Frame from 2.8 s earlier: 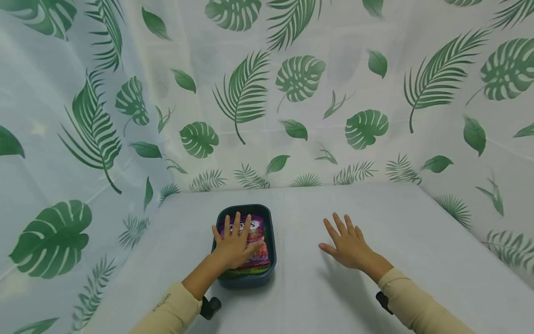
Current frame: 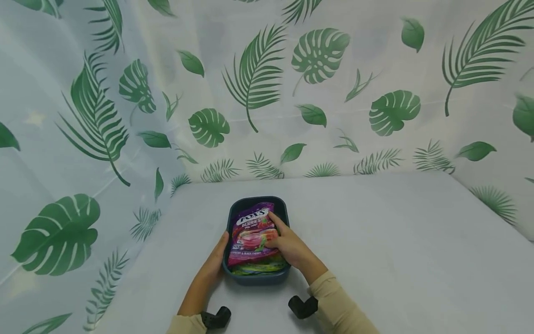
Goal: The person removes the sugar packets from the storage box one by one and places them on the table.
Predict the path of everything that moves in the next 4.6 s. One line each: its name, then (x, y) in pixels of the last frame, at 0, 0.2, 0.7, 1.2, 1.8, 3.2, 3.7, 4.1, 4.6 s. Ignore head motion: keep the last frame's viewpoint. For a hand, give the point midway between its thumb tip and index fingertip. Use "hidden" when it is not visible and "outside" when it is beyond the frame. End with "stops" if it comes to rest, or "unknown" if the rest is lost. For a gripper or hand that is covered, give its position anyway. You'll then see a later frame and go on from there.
purple Fox's Berries candy packet: (255, 234) (255, 233) (261, 227) (282, 211) (315, 205) (320, 220) (320, 222) (323, 223) (323, 225)
right hand: (276, 226) (277, 226) (285, 217) (309, 205) (339, 200) (340, 212) (343, 213) (347, 218) (350, 222)

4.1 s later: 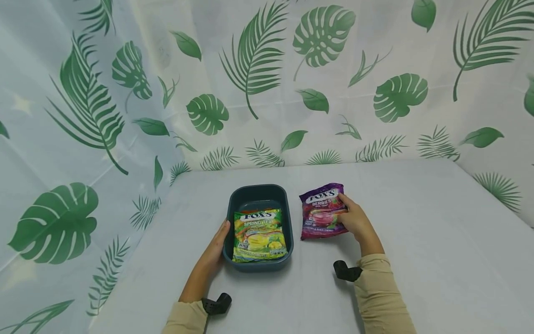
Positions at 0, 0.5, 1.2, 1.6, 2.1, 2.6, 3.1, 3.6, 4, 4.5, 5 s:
right hand: (348, 206) (351, 209) (352, 213) (350, 214) (347, 207) (322, 192) (286, 199) (279, 214) (282, 215) (278, 214) (272, 219)

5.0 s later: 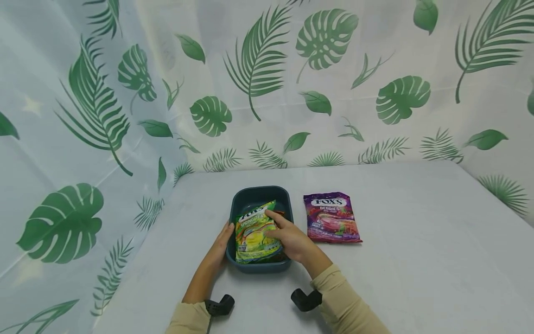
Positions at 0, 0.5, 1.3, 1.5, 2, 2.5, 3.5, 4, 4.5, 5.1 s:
green and yellow Fox's candy packet: (257, 233) (257, 233) (257, 232) (256, 231) (259, 225) (277, 208) (384, 196) (398, 207) (390, 217) (386, 221)
right hand: (275, 220) (278, 224) (281, 223) (281, 221) (283, 215) (303, 200) (410, 191) (425, 204) (414, 211) (412, 216)

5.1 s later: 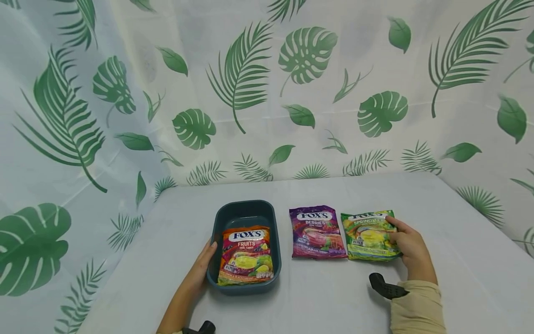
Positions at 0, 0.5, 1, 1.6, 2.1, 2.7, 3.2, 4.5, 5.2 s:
right hand: (396, 228) (399, 226) (395, 225) (395, 228) (402, 225) (350, 200) (282, 213) (266, 230) (259, 235)

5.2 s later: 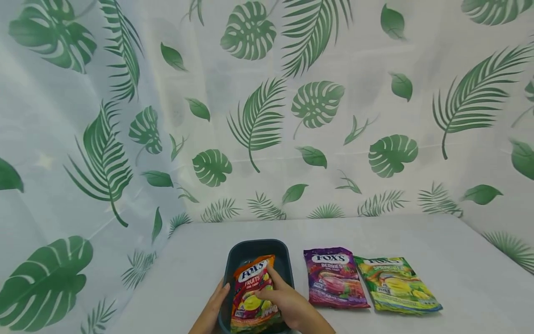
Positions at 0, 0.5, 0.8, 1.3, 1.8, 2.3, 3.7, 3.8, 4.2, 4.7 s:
orange Fox's Fruits candy packet: (254, 294) (253, 293) (254, 292) (253, 288) (255, 280) (274, 278) outside outside outside hidden
right hand: (273, 277) (277, 284) (278, 282) (282, 281) (285, 274) (304, 273) outside outside outside unknown

